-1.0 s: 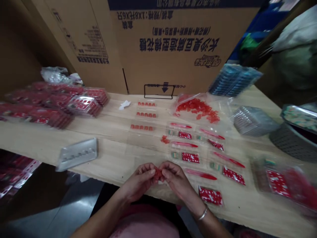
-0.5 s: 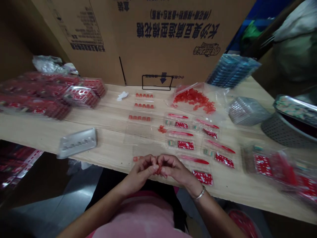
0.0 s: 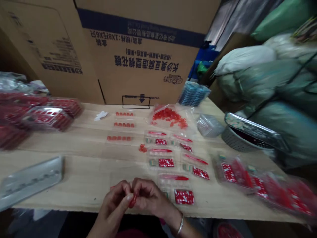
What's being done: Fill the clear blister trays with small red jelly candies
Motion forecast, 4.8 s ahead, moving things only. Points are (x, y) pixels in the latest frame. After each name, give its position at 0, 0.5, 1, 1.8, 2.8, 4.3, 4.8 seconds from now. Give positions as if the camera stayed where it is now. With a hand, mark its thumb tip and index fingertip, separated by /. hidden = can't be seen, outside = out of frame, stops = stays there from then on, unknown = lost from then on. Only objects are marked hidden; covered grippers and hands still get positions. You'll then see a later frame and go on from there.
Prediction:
small red jelly candy: (133, 200) (134, 195) (131, 175) (132, 158) stops
small red jelly candy: hidden hidden hidden hidden (124, 177) (126, 160) (126, 160)
small red jelly candy: hidden hidden hidden hidden hidden (125, 176) (118, 156)
left hand: (138, 194)/(134, 202) (132, 192)/(125, 190) (129, 172)/(128, 170) (129, 162)/(132, 163) (127, 180)/(126, 185) (127, 175)/(125, 177) (117, 162)/(118, 161)
right hand: (139, 205)/(142, 201) (135, 190)/(140, 193) (133, 173)/(131, 173) (149, 146)/(147, 150) (128, 185)/(124, 181) (127, 179)/(129, 175) (122, 161)/(122, 163)

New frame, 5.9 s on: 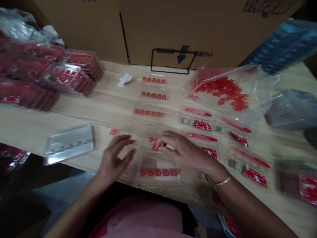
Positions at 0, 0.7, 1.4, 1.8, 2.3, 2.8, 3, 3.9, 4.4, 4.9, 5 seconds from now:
small red jelly candy: (114, 132) hidden hidden (121, 140) (115, 143) (140, 162) (142, 166) (135, 140) (145, 141) stops
small red jelly candy: (156, 147) (144, 140) (144, 139) (144, 139) (144, 139) (144, 139) (144, 139) hidden hidden hidden hidden
small red jelly candy: hidden hidden hidden hidden (188, 110) (169, 138) (169, 138) (169, 138) (169, 138) (156, 150) (154, 155)
left hand: (132, 149)/(133, 144) (124, 139)/(123, 136) (142, 153)/(145, 151) (117, 138)/(120, 138) (116, 145)/(117, 146) (143, 161)/(137, 164) (139, 165)/(139, 164) (131, 147)/(137, 138) (137, 143)/(140, 142) (148, 153)/(151, 148) (152, 158)/(154, 155)
right hand: (160, 146)/(158, 150) (145, 142)/(145, 144) (147, 157)/(143, 156) (198, 95)/(197, 96) (190, 111)/(191, 111) (142, 167)/(142, 164) (141, 163)/(143, 161) (143, 142)/(143, 144) (171, 139)/(169, 141) (162, 152)/(160, 152) (158, 157)/(157, 157)

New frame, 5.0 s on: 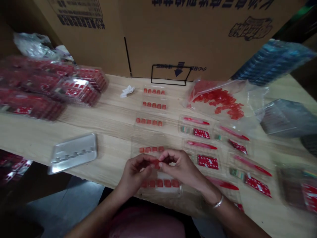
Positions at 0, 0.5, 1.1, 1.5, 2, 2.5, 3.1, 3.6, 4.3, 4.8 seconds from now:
clear blister tray with a row of red candies: (161, 183) (161, 183) (161, 183) (161, 183) (144, 192) (208, 214) (175, 183) (148, 180) stops
clear blister tray with a row of red candies: (148, 149) (148, 149) (148, 149) (148, 149) (148, 149) (148, 149) (148, 149) (143, 146) (197, 157) (196, 147)
clear tray with red stick and dotted red packet: (223, 195) (223, 195) (223, 195) (216, 196) (201, 181) (201, 181) (173, 190) (147, 187) stops
small red jelly candy: (157, 163) (141, 167) (133, 152) (129, 144) (129, 144) (129, 144) (129, 144) hidden hidden hidden
left hand: (155, 166)/(156, 163) (139, 164)/(136, 161) (130, 154)/(132, 146) (137, 164)/(138, 155) (130, 195)/(138, 190) (183, 210)/(195, 199) (167, 184)/(171, 172) (130, 151)/(129, 144) (170, 147)/(175, 142) (176, 140)/(179, 134)
right hand: (160, 165)/(159, 165) (142, 166)/(144, 166) (135, 156)/(135, 157) (218, 194)/(210, 186) (160, 212)/(154, 196) (231, 227)/(231, 207) (184, 189)/(186, 172) (160, 155)/(159, 157) (212, 169)/(209, 163) (203, 149)/(203, 142)

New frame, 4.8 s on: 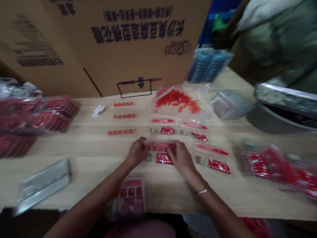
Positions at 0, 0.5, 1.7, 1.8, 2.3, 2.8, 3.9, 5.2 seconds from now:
clear blister tray with a row of red candies: (160, 149) (115, 197) (108, 183) (108, 183) (108, 183) (108, 183) hidden hidden
clear blister tray with a row of red candies: (121, 132) (121, 132) (114, 138) (116, 140) (149, 136) (140, 144) (103, 112) hidden
clear blister tray with a row of red candies: (124, 116) (124, 116) (124, 116) (124, 116) (124, 116) (124, 116) (133, 134) (119, 146)
clear tray with red stick and dotted red packet: (160, 154) (115, 205) (100, 177) (100, 177) (100, 177) (100, 177) hidden hidden
clear tray with red stick and dotted red packet: (163, 126) (163, 126) (163, 126) (163, 126) (149, 141) (140, 150) (103, 114) hidden
left hand: (145, 147)/(147, 141) (98, 195)/(97, 184) (106, 144)/(108, 135) (106, 143)/(110, 135) (136, 134)/(139, 131) (86, 169)/(87, 159) (101, 119)/(102, 115) unknown
right hand: (169, 149)/(169, 142) (130, 201)/(127, 184) (119, 139)/(114, 133) (126, 143)/(118, 136) (156, 136)/(154, 128) (142, 164)/(134, 139) (130, 131)/(133, 122) (123, 106)/(127, 107)

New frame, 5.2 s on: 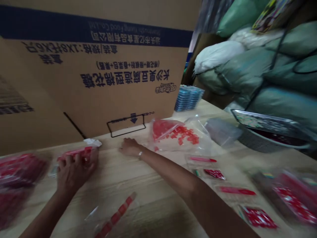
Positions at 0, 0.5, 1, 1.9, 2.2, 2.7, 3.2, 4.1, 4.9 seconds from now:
clear blister tray with a row of red candies: (115, 217) (115, 217) (115, 217) outside outside outside outside stops
clear blister tray with a row of red candies: (126, 148) (125, 175) (122, 222) outside outside outside outside outside (142, 191)
clear tray with red stick and dotted red packet: (244, 206) (244, 206) (250, 207) outside outside outside outside stops
clear tray with red stick and dotted red packet: (206, 168) (206, 168) (208, 167) (158, 196) (158, 196) (158, 196) (154, 196) (150, 204) (145, 200)
crumpled white tissue: (93, 142) (95, 141) (129, 160) stops
right hand: (120, 149)/(123, 148) (96, 154)/(96, 153) (217, 188)/(207, 173) outside unknown

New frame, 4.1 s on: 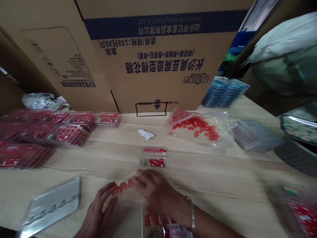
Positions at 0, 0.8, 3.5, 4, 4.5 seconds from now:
clear blister tray with a row of red candies: (126, 185) (150, 154) (106, 116) hidden hidden
clear tray with red stick and dotted red packet: (154, 158) (152, 161) (106, 118) hidden hidden
clear tray with red stick and dotted red packet: hidden hidden hidden (308, 204) outside
left hand: (112, 199)/(116, 186) (141, 153)/(144, 146) (88, 127)/(83, 119) unknown
right hand: (139, 187)/(133, 182) (155, 175)/(152, 148) (106, 127)/(106, 109) (169, 168)/(169, 159) (299, 196)/(300, 184)

